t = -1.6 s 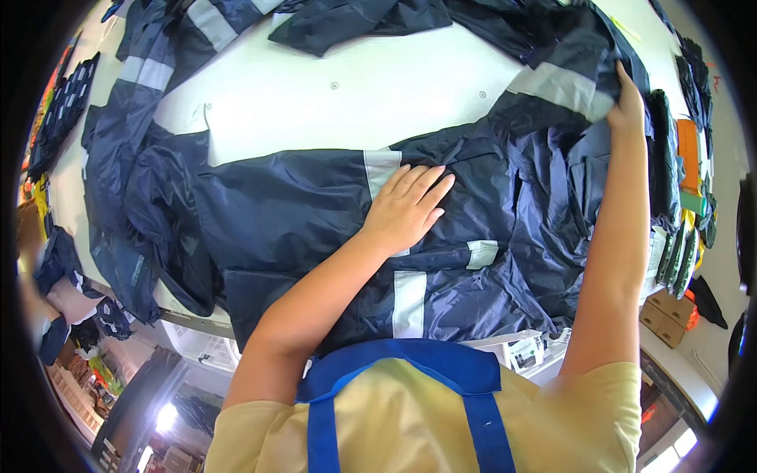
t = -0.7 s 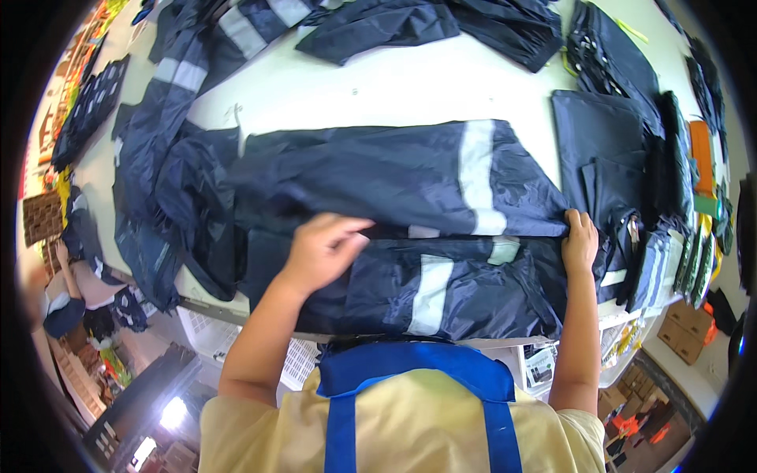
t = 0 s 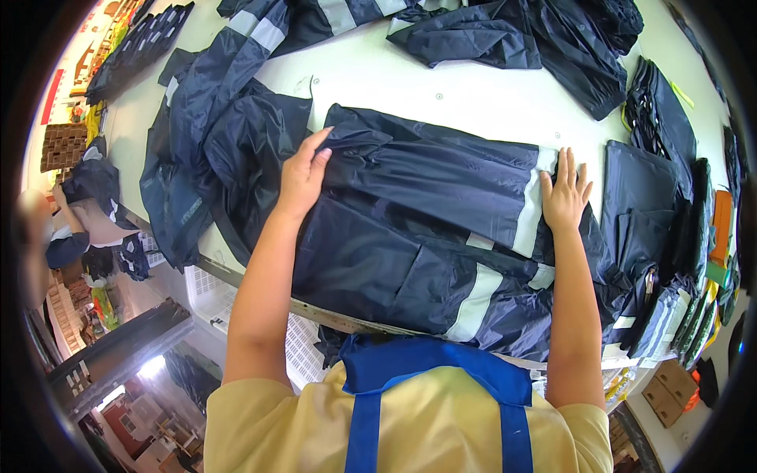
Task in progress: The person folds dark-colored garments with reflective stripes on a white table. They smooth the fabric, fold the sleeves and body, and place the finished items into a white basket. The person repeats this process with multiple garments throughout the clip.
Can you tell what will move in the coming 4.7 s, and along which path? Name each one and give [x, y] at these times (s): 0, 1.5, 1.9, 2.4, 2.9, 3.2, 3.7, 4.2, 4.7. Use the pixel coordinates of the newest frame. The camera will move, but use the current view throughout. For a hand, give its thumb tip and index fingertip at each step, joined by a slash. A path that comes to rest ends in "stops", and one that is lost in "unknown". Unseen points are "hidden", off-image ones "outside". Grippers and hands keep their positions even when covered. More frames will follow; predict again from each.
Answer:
navy rain jacket with reflective stripes: [438, 231] [437, 245] [442, 245] [456, 231] [455, 222] [458, 222] [465, 229] [462, 226] [470, 222]
crumpled navy jacket with reflective stripes: [215, 148] [215, 148] [215, 148] [215, 148] [215, 148] [215, 148] [215, 148] [214, 162] [212, 167]
left hand: [327, 146]/[326, 129] [411, 177]/[409, 163] [435, 158]/[428, 165] [354, 107]/[360, 111] [338, 91]/[353, 102] [372, 127]/[358, 122] [389, 114]/[398, 98] [321, 184]/[323, 169] [394, 221]/[396, 192]
right hand: [545, 173]/[566, 151] [486, 157]/[477, 150] [488, 169]/[477, 166] [573, 172]/[578, 167] [578, 171]/[582, 173] [580, 173]/[584, 175] [582, 199]/[582, 186] [583, 202]/[589, 193] [582, 197]/[589, 188]

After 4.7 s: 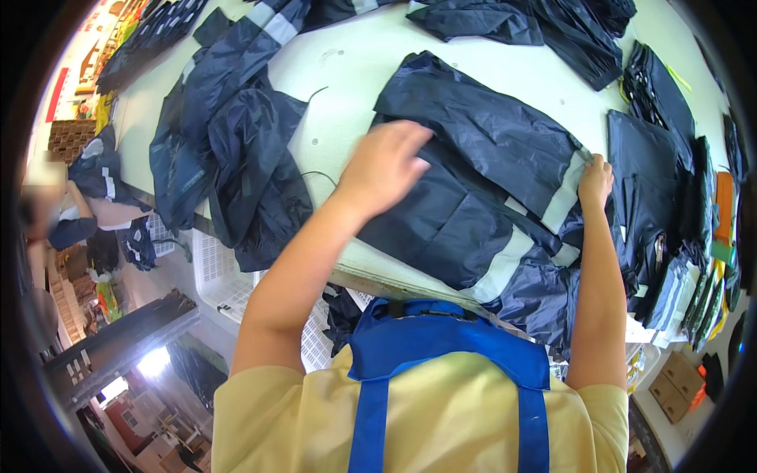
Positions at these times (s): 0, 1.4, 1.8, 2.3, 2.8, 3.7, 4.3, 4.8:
navy rain jacket with reflective stripes: [485, 187] [500, 187] [499, 205] [494, 209] [512, 216] [515, 253] [489, 261] [488, 264]
left hand: [418, 170]/[419, 142] [451, 117]/[464, 102] [407, 185]/[407, 174] [416, 193]/[416, 172] [473, 241]/[482, 205] [414, 296]/[438, 293] [380, 335]/[385, 334] [363, 311]/[369, 300]
right hand: [588, 165]/[594, 157] [593, 193]/[601, 183] [563, 278]/[569, 268] [563, 239]/[565, 236] [571, 322]/[587, 309] [517, 381]/[520, 370] [500, 365]/[508, 334] [499, 374]/[502, 356]

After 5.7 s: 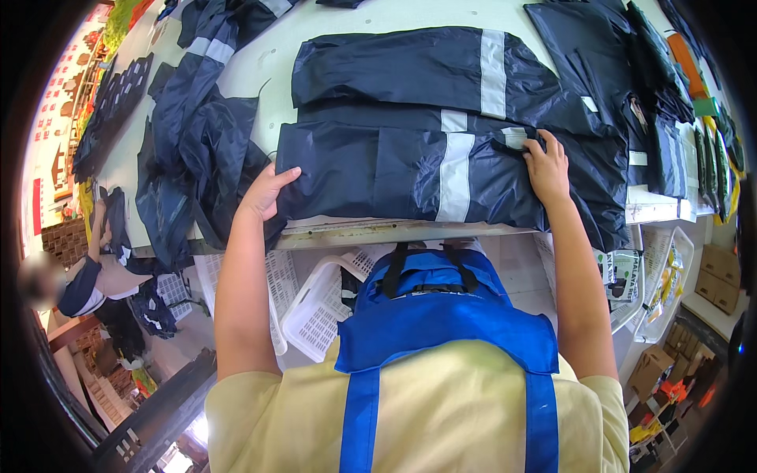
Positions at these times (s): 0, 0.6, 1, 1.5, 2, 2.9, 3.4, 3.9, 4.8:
navy rain jacket with reflective stripes: [452, 128] [454, 118] [458, 126] [453, 124] [444, 119] [417, 131] [430, 169] [430, 163] [422, 151]
left hand: [299, 167]/[302, 154] [412, 188]/[420, 155] [406, 190]/[415, 152] [388, 147]/[388, 115] [357, 55]/[351, 39] [290, 92]/[308, 74] [316, 181]/[298, 165] [296, 125]/[294, 140] [264, 164]/[264, 143]
right hand: [531, 152]/[530, 141] [524, 142]/[531, 123] [593, 218]/[593, 223] [518, 148]/[521, 126] [528, 84]/[535, 72] [560, 191]/[561, 181] [531, 224]/[522, 216] [530, 226]/[522, 219] [546, 183]/[551, 188]

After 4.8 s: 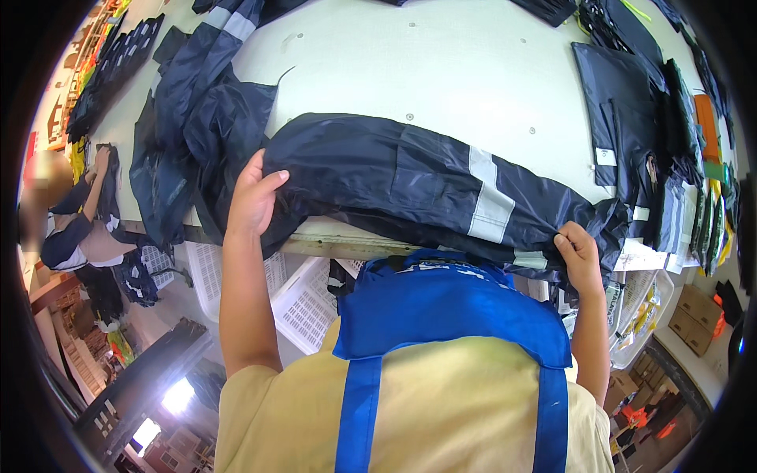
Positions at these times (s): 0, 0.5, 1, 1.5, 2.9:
navy rain jacket with reflective stripes: [455, 192] [461, 197] [452, 200] [461, 205] [486, 169]
left hand: [285, 172]/[286, 147] [285, 182]/[286, 147] [280, 204]/[284, 203] [397, 228]/[410, 198] [391, 161]/[382, 112]
right hand: [558, 237]/[561, 241] [552, 248]/[559, 245] [526, 274]/[525, 268] [604, 235]/[598, 208] [426, 130]/[416, 126]

